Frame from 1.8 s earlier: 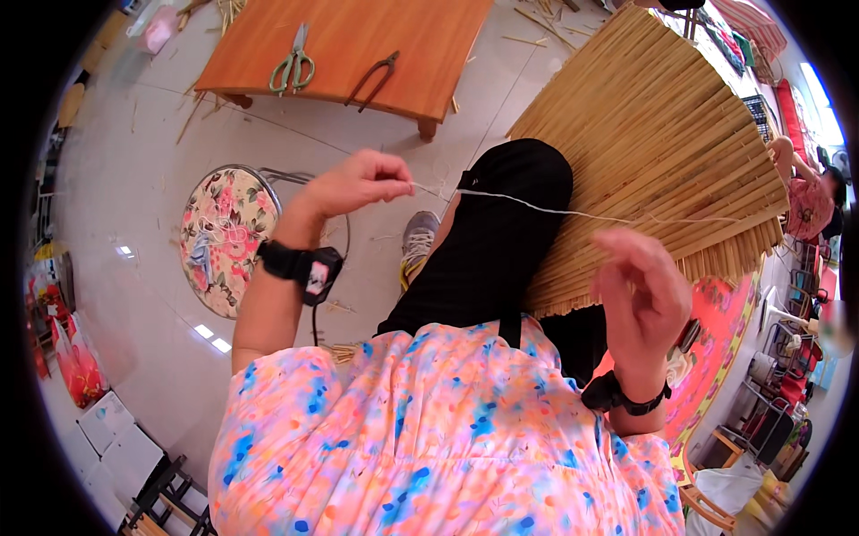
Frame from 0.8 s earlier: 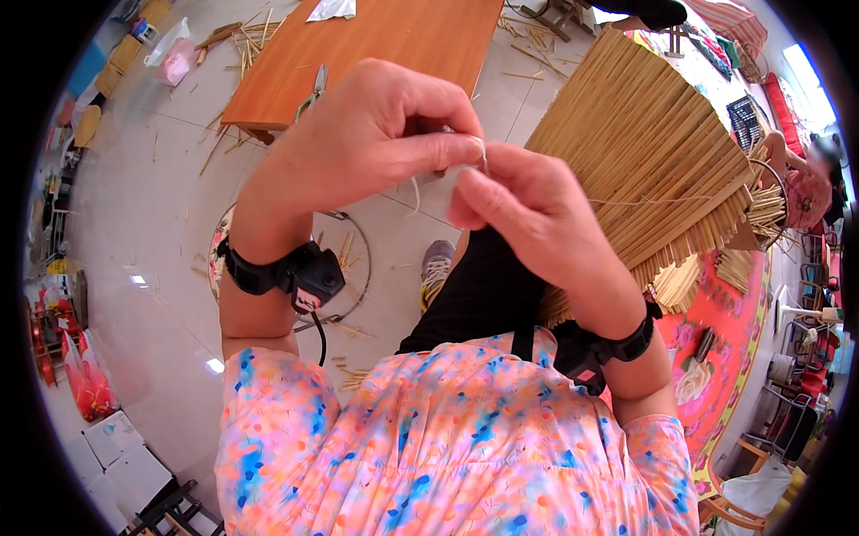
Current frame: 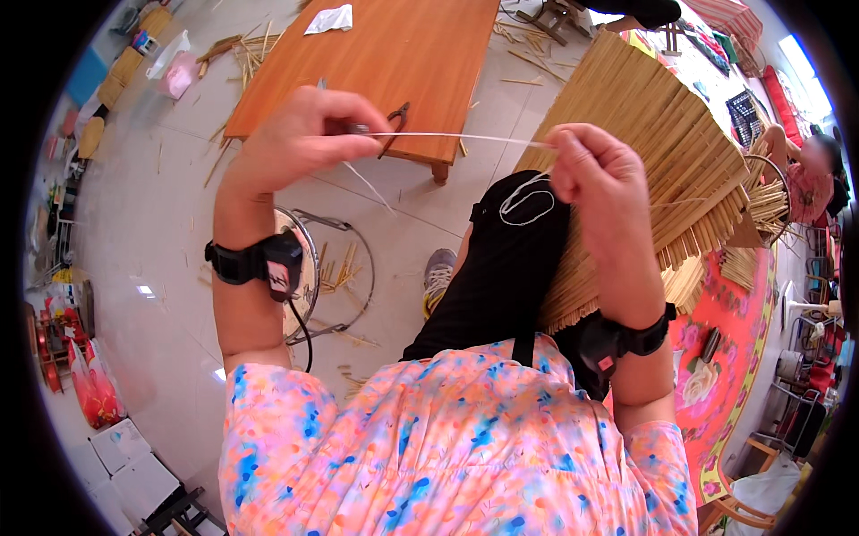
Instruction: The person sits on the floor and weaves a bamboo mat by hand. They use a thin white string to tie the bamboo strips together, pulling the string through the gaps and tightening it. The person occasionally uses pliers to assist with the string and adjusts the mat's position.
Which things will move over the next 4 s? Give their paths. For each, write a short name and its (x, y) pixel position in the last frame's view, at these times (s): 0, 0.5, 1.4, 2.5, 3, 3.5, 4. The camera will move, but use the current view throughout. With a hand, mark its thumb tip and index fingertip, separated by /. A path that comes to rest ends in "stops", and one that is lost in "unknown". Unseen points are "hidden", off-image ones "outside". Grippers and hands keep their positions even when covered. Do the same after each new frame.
large woven bamboo mat: (644, 158) (644, 158) (644, 158) (644, 158) (641, 178) (654, 169) (655, 167)
thin white string: (497, 139) (457, 171) (493, 169) (503, 220) (608, 187) (695, 205) (690, 204)
left hand: (371, 146)/(379, 141) (427, 170)/(433, 163) (417, 179)/(425, 175) (196, 131)/(197, 142) (597, 148)/(597, 152) (645, 190)/(656, 184) (644, 192)/(659, 188)
right hand: (555, 139)/(538, 145) (474, 170)/(460, 178) (526, 157)/(510, 170) (607, 227)/(629, 195) (660, 222)/(676, 218) (677, 239)/(683, 235) (671, 238)/(678, 235)

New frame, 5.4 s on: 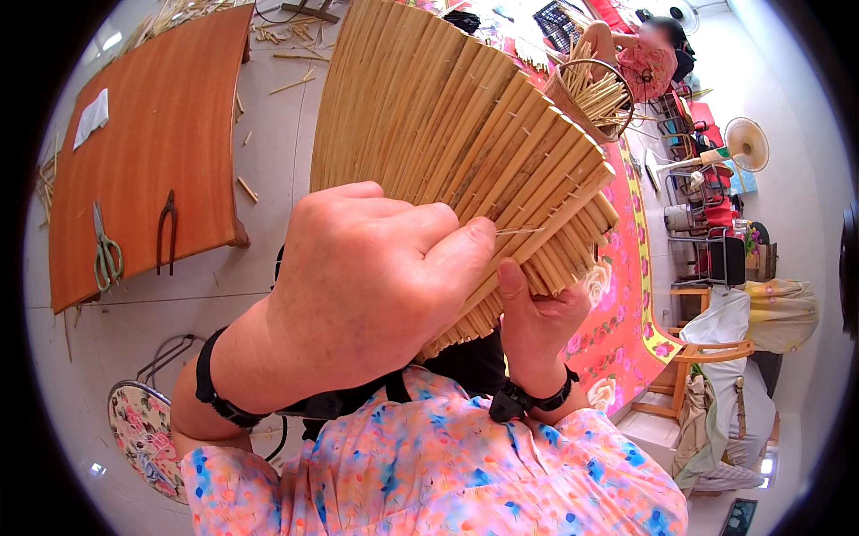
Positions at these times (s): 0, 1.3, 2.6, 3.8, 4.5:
large woven bamboo mat: (456, 147) (450, 148) (439, 165) (321, 177) (319, 170)
metal sewing needle: (515, 232) (510, 231) (486, 225) hidden hidden
left hand: (444, 248)/(478, 224) (429, 248)/(468, 224) (427, 228)/(450, 220) (291, 283)/(283, 256) (298, 273)/(297, 260)
right hand: (500, 257)/(513, 242) (492, 257)/(507, 239) (463, 267)/(487, 227) (403, 331)/(424, 220) (394, 334)/(420, 218)

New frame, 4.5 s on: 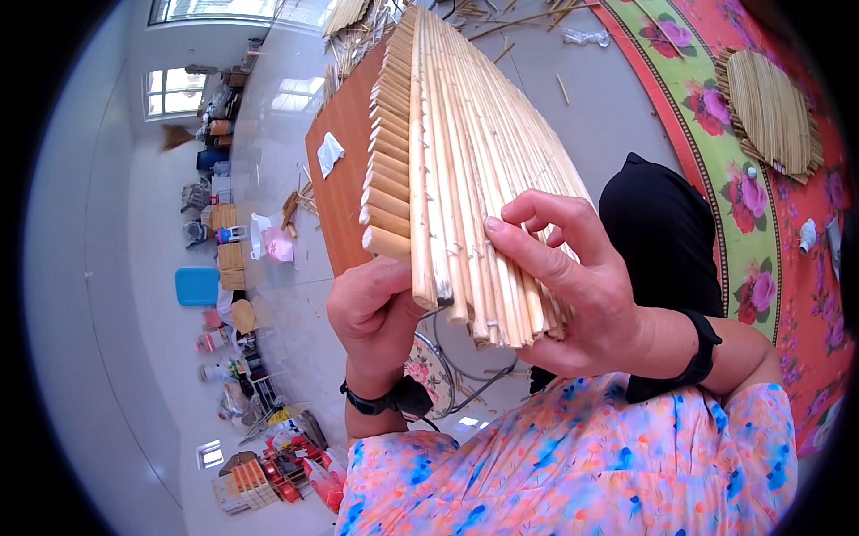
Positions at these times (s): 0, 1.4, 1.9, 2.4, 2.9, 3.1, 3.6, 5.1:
large woven bamboo mat: (470, 174) (475, 171) (474, 169) (472, 174) (477, 169) (480, 156) (483, 200) (676, 95)
metal sewing needle: hidden hidden hidden (529, 239) (538, 239) (536, 223) hidden hidden
left hand: (428, 275)/(425, 266) (437, 271)/(433, 259) (436, 272)/(436, 256) (446, 273)/(436, 256) (451, 274)/(399, 241) (414, 265)/(378, 231) (411, 171)/(383, 105) (568, 246)/(534, 183)
right hand: (520, 319)/(493, 226) (526, 317)/(491, 229) (519, 315)/(485, 231) (514, 306)/(487, 225) (523, 303)/(486, 229) (527, 286)/(484, 225) (521, 299)/(463, 270) (738, 154)/(729, 120)

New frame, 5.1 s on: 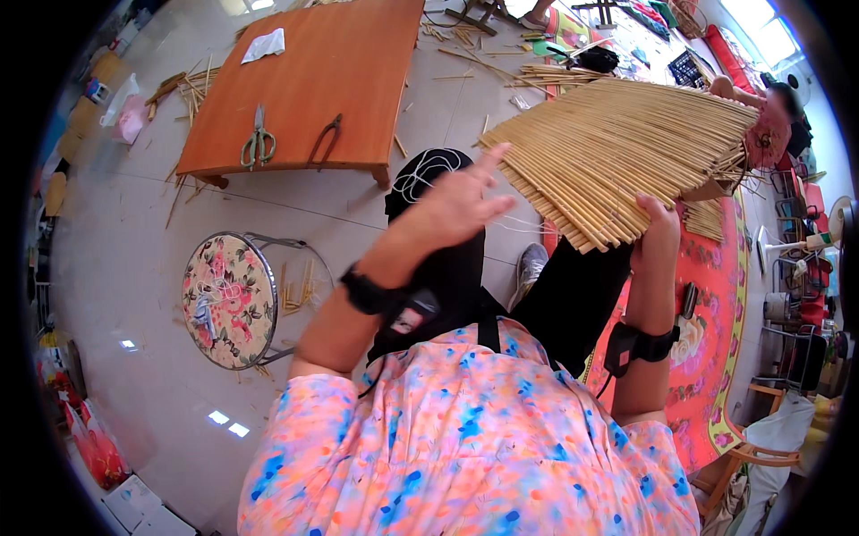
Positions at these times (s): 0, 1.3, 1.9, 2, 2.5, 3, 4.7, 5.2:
large woven bamboo mat: (617, 154) (591, 182) (592, 181) (593, 182) (580, 178) (570, 172) (555, 137) (569, 124)
thin white string: (429, 172) (429, 172) (429, 172) (429, 172) (529, 198) (472, 194) (492, 207) (485, 205)
dark metal pliers: (327, 137) (552, 220) (575, 232) (574, 236) (509, 154) (324, 124) (338, 137) (338, 137)
left hand: (506, 196)/(494, 147) (524, 245)/(527, 241) (554, 260)/(548, 254) (554, 264)/(545, 258) (489, 187)/(482, 183) (330, 138)/(319, 144) (540, 131)/(540, 134) (543, 106)/(542, 105)
right hand: (641, 196)/(638, 183) (613, 193)/(604, 197) (612, 193)/(602, 202) (611, 201)/(604, 213) (603, 202)/(602, 215) (603, 196)/(606, 209) (525, 224)/(544, 193) (548, 232)/(547, 238)

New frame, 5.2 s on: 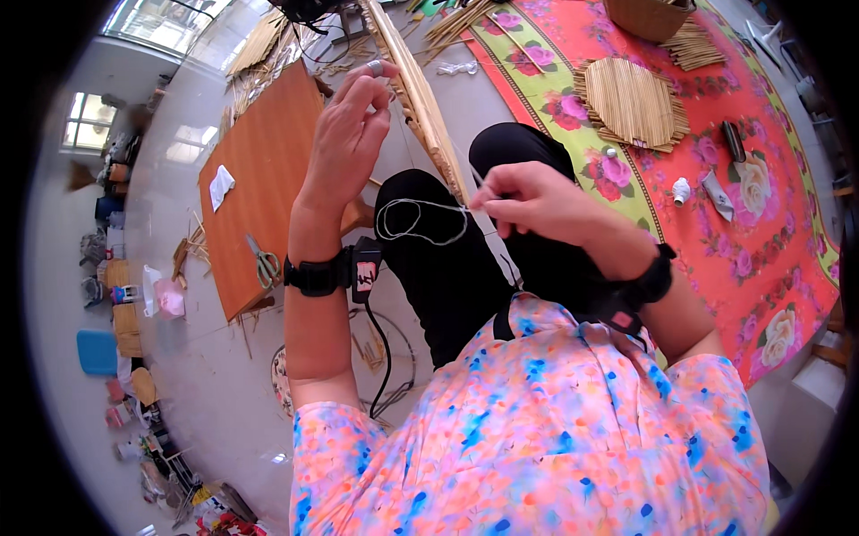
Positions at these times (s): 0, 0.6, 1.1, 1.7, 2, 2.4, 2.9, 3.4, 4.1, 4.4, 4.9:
large woven bamboo mat: (419, 96) (399, 108) (388, 111) (456, 100) (483, 132) (470, 147) (470, 145) (464, 145) (450, 130) (433, 129) (406, 147)
thin white string: (419, 221) (629, 164) (525, 169) (437, 136) (390, 206) (482, 210) (396, 202) (470, 215) (393, 227) (375, 237) (328, 272)
left hand: (382, 107)/(379, 107) (385, 146)/(389, 148) (421, 160)/(416, 156) (329, 139)/(338, 144) (169, 275)/(170, 268) (458, 220)/(443, 190) (235, 233)/(234, 229) (448, 218)/(432, 178) (393, 194)/(407, 220) (381, 185)/(393, 217) (334, 205)/(340, 239)
right hand: (489, 203)/(495, 208) (763, 81)/(762, 87) (544, 70)/(550, 36) (502, 158)/(519, 137) (542, 206)/(546, 173) (536, 221)/(538, 176) (538, 223)/(541, 180) (520, 233)/(522, 182) (493, 262)/(495, 174) (483, 243)/(485, 178) (490, 243)/(498, 228)

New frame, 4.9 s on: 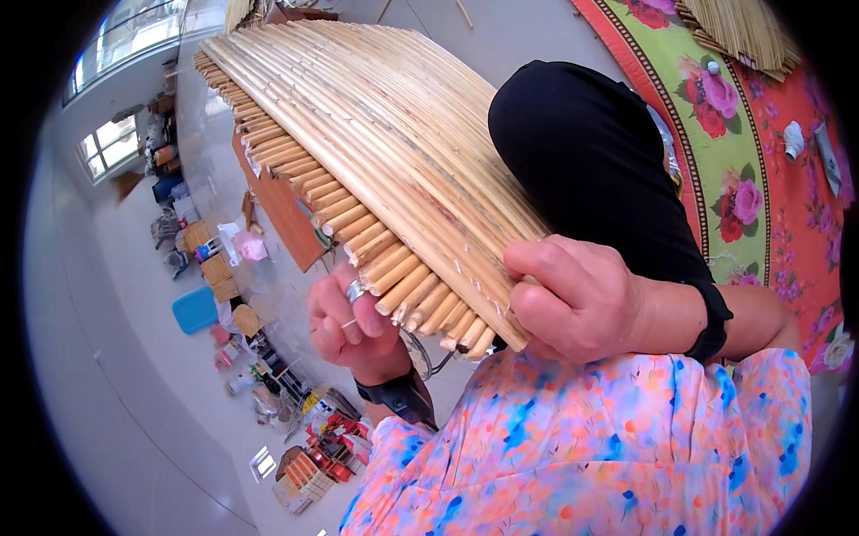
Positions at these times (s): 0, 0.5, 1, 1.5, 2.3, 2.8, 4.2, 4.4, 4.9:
large woven bamboo mat: (389, 167) (425, 164) (471, 160) (449, 137) (439, 154) (461, 176) (502, 166) stops
thin white string: (352, 323) (420, 303) (461, 283) (366, 284) (396, 296) (434, 256) (388, 268) stops
left hand: (315, 318)/(340, 334) (321, 286)/(359, 309) (370, 257)/(398, 279) (433, 294)/(457, 297) (389, 328)/(391, 311) (352, 231)/(338, 229) (505, 281)/(508, 270) stops
right hand: (527, 304)/(535, 298) (510, 362)/(542, 313) (551, 308)/(586, 274) (531, 203)/(580, 186) (564, 214)/(487, 105) (583, 243)/(528, 154) (607, 270)/(619, 255) (607, 268)/(620, 253) (603, 270)/(614, 250)

